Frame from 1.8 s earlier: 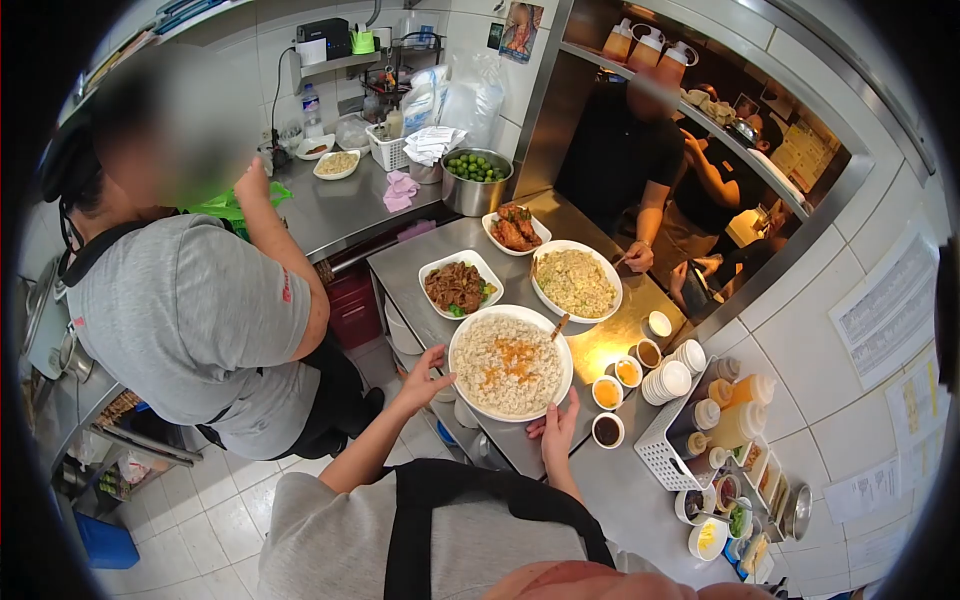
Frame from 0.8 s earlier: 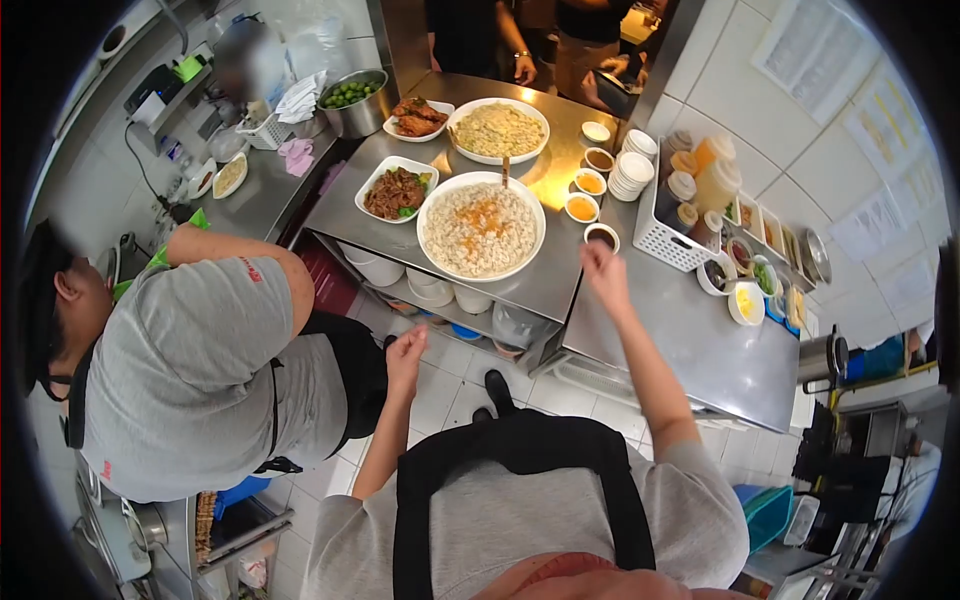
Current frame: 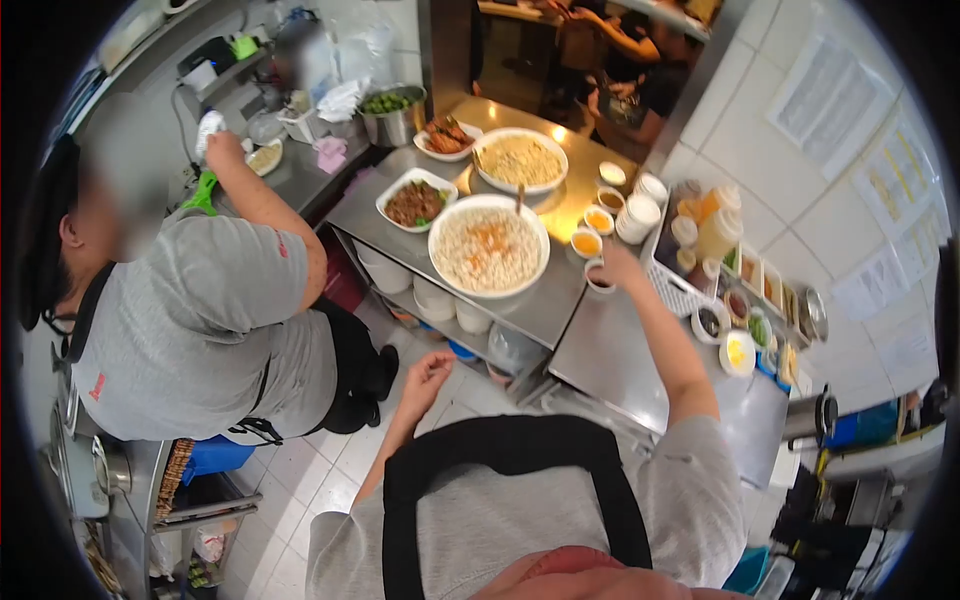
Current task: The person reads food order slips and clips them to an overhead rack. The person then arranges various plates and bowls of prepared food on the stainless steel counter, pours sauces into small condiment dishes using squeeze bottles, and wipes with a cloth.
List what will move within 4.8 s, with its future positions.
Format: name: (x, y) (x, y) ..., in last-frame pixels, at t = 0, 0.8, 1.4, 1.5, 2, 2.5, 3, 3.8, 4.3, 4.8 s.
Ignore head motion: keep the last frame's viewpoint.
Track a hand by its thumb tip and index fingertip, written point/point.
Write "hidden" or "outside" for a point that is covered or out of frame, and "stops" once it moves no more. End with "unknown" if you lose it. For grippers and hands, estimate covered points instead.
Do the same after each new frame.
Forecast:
small white dish of dark sauce: (598, 277) (611, 257) (619, 256) stops
small white condiment dish: (642, 211) (642, 211) (636, 209) (640, 206) (615, 254) (607, 292) stops
large squeeze bottle of dark sauce: (678, 240) (678, 240) (678, 240) (678, 240) (678, 240) (682, 237) (684, 216) (656, 322) (651, 296) (659, 309)
left hand: (451, 367)/(454, 359) (437, 369)/(438, 360) (439, 370)/(441, 361) (439, 371)/(442, 360) (463, 368)/(467, 358) (680, 237)/(681, 217) (708, 212)/(695, 172) (519, 301)/(523, 281) (509, 316)/(515, 300) (507, 321)/(511, 304)
right hand: (590, 271)/(605, 244) (609, 265)/(614, 230) (631, 216)/(632, 206) (635, 216)/(635, 216) (612, 265)/(613, 263) (617, 347)/(629, 318) (689, 331)/(706, 310) (651, 334)/(665, 296) (661, 306)/(657, 288) (658, 325)/(664, 301)

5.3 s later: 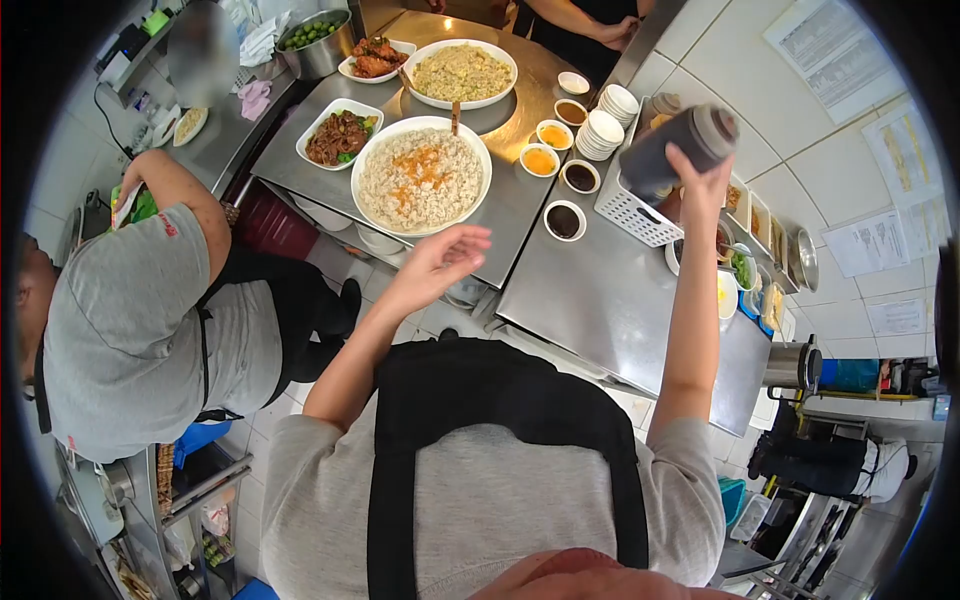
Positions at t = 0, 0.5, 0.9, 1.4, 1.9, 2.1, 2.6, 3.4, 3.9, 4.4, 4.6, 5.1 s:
large squeeze bottle of dark sauce: (675, 151) (653, 155) stops
small squeeze bottle of dark sauce: (657, 190) (661, 191) (665, 192) (659, 166) (524, 233) (512, 247) (514, 242) (636, 182) (644, 184) stops
small squeeze bottle of reddish-brown sauce: (685, 203) (688, 202) (691, 201) (721, 209) (626, 257) (620, 262) (622, 274) (671, 205) stops
left hand: (482, 260)/(489, 235) (653, 210)/(638, 178) (665, 216)/(645, 173) (670, 164)/(649, 131) (558, 235)/(532, 212) (545, 249)/(516, 225) (554, 240)/(528, 215) (644, 199)/(636, 160) (625, 265)/(630, 212) (557, 189)/(526, 100) (602, 263)/(594, 153) unknown
right hand: (663, 150)/(701, 127) (655, 144)/(677, 121) (676, 210)/(700, 203) (701, 199)/(728, 197) (615, 262)/(632, 234) (606, 270)/(619, 245) (605, 268)/(619, 243) (666, 214)/(702, 196) (675, 223)/(703, 210) (520, 291)/(542, 202) (583, 302)/(614, 192) (776, 291)/(784, 191)

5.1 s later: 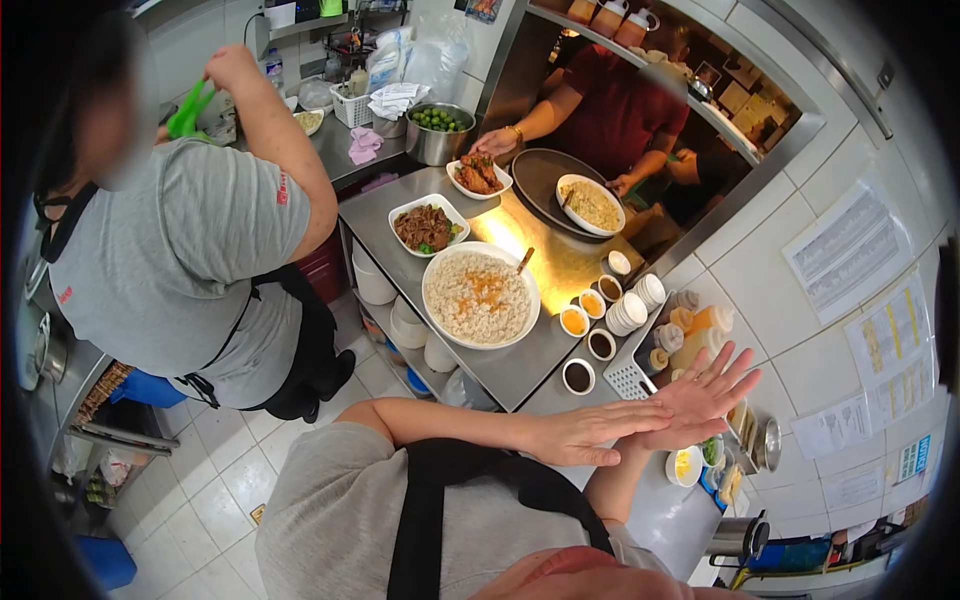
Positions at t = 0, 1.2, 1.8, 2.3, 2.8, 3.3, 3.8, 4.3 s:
wooden clothespin: (569, 199) (569, 199) (569, 199) (558, 234) (551, 258) (435, 371) (229, 525) (121, 482)
right hand: (739, 430)/(757, 371) (509, 399)/(516, 386) (508, 399)/(516, 388) (566, 317)/(569, 312) (549, 273)/(553, 273) (476, 350)/(478, 348) (277, 472)/(271, 467) (142, 455)/(145, 459)

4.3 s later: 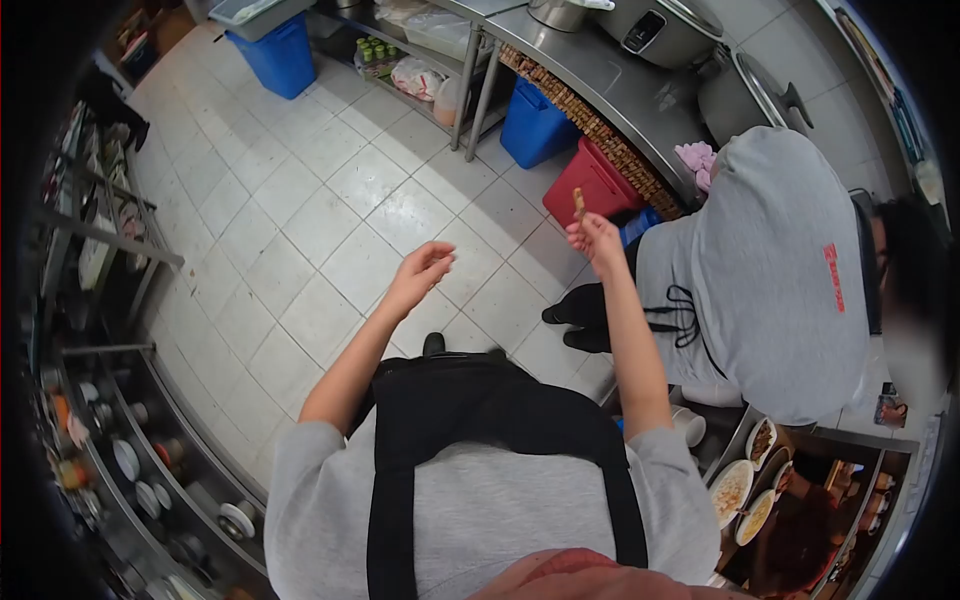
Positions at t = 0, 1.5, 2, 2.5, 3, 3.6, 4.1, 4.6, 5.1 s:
wooden clothespin: (579, 206) (603, 143) hidden hidden hidden hidden hidden hidden hidden
left hand: (450, 262)/(454, 251) (371, 123)/(371, 123) (366, 135)/(364, 133) (489, 198)/(497, 198) (512, 378)/(525, 383) (626, 368)/(635, 361) (716, 336)/(718, 328) (778, 302)/(778, 299) (811, 268)/(812, 268)
right hand: (586, 218)/(577, 217) (607, 150)/(605, 150) (539, 201)/(533, 209) (459, 389)/(455, 394) (507, 420)/(510, 422) (573, 468)/(571, 466) (787, 378)/(787, 371) (871, 291)/(870, 288) (899, 238)/(907, 247)

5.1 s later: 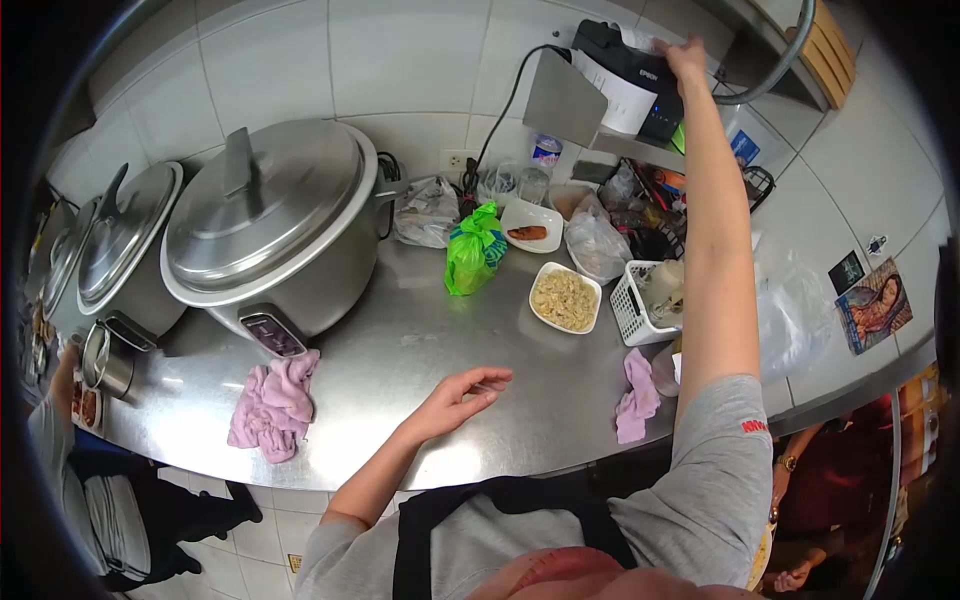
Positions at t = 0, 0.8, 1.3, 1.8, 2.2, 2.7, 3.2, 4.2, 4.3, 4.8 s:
white paper order slip: (642, 40) (783, 514) hidden hidden hidden hidden hidden hidden hidden hidden
white paper order slip: hidden (771, 471) (756, 479) (749, 545) outside outside hidden hidden hidden hidden
folded white paper order slip: hidden (765, 441) (745, 456) (755, 517) outside hidden hidden hidden hidden hidden
left hand: (495, 396)/(508, 375) (780, 484)/(793, 454) (762, 486)/(775, 462) (752, 549)/(745, 552) outside unknown
right hand: (660, 35)/(688, 31) (801, 520)/(793, 509) unknown

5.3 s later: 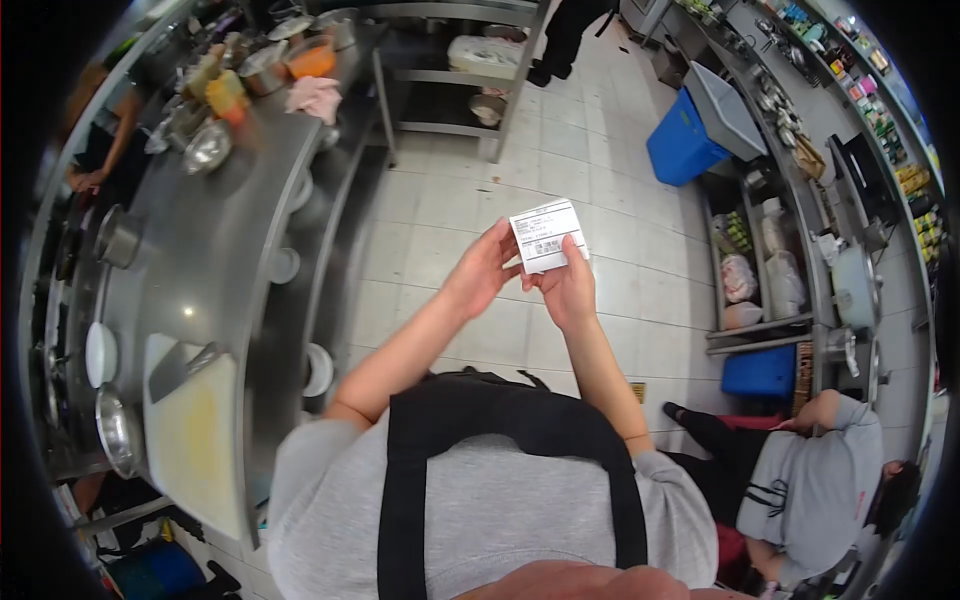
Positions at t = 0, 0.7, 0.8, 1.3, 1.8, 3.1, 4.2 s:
folded white paper order slip: (547, 235) (661, 102) (668, 93) (672, 55) (683, 47) outside hidden
left hand: (498, 218)/(530, 224) (653, 87)/(661, 94) (661, 77)/(666, 79) (669, 47)/(675, 48) (682, 38)/(686, 40) outside outside
right hand: (570, 235)/(543, 225) (665, 114)/(660, 113) (672, 104)/(668, 103) (679, 59)/(675, 60) (685, 53)/(683, 56) outside outside

